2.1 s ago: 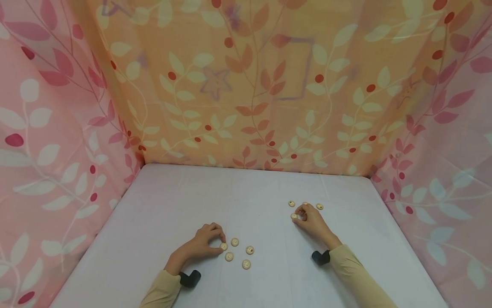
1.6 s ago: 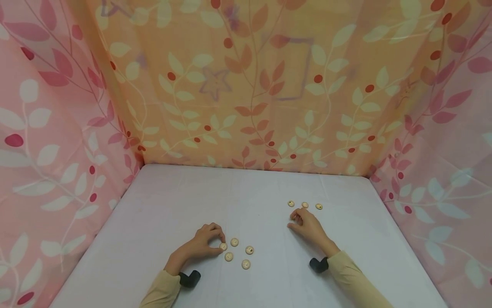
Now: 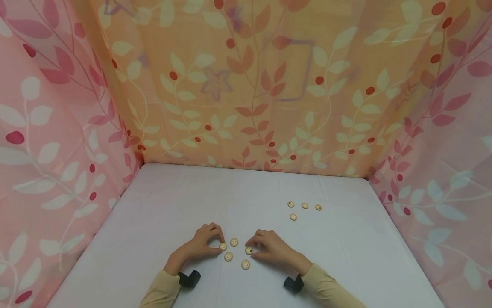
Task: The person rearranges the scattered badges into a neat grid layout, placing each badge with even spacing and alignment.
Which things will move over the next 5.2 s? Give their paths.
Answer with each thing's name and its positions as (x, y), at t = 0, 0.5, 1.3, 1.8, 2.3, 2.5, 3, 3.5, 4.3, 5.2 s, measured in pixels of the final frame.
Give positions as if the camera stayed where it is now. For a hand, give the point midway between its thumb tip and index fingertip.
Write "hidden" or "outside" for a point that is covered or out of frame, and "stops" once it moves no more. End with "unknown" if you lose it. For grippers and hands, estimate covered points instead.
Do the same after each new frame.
round cream badge with dark mark: (249, 250) (249, 250) (257, 247) (267, 242) (277, 236) (282, 235) (293, 229) (303, 222) (308, 219) hidden
right hand: (247, 253) (246, 253) (255, 249) (265, 244) (277, 238) (281, 236) (293, 230) (303, 223) (308, 220) (300, 227)

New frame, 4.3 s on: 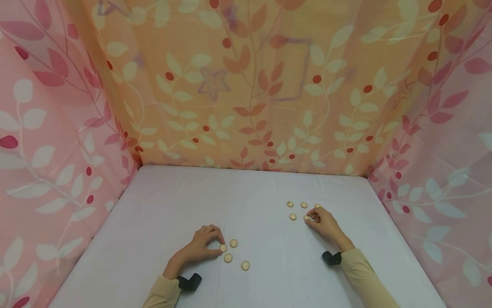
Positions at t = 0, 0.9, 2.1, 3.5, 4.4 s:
right hand: (307, 220) (300, 227) (265, 244) (247, 264) (244, 269)

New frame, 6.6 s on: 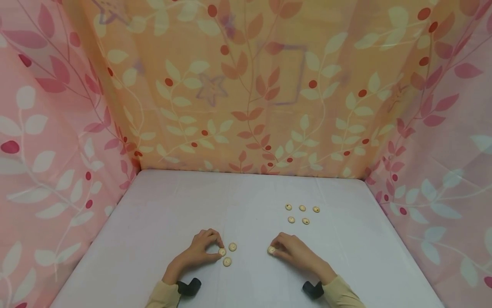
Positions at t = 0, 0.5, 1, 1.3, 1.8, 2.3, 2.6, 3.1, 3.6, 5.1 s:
round cream badge: (271, 250) (280, 246) (290, 241) (296, 238) (308, 232) (317, 227) (320, 225) stops
right hand: (271, 252) (280, 247) (290, 243) (297, 240) (309, 234) (318, 228) (321, 226) (322, 224) (321, 223) (293, 230)

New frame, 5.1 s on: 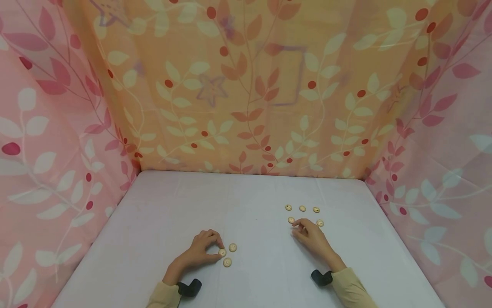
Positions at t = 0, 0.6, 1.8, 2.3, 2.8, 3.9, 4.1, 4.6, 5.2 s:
right hand: (293, 231) (275, 233) (249, 243) (238, 246) (234, 249) (232, 251) (233, 252) (234, 252) (241, 249)

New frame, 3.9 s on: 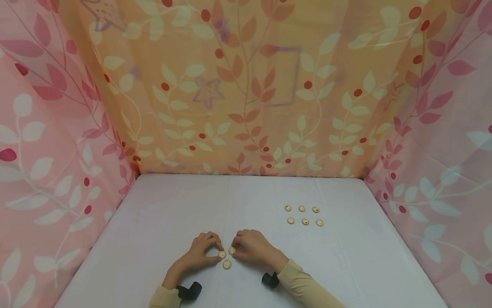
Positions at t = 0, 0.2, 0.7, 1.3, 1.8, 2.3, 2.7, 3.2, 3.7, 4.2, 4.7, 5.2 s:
round cream badge: (232, 251) (232, 252) (233, 252) (241, 249) (249, 246) (260, 242) (268, 240) (278, 237) (287, 235) (292, 233) stops
right hand: (231, 253) (232, 254) (233, 254) (240, 251) (249, 248) (260, 244) (268, 243) (278, 240) (287, 239) (293, 237) stops

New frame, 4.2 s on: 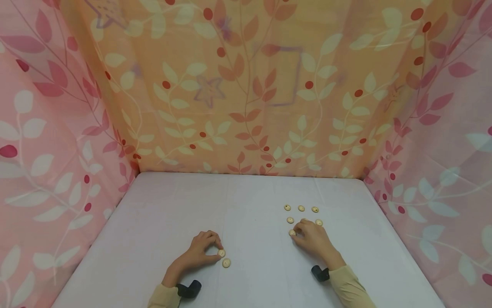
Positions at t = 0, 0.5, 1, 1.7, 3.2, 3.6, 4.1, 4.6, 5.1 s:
right hand: (293, 236) (293, 236) (293, 236) (291, 235) (249, 246) (240, 251) (230, 261) (226, 264) (224, 265)

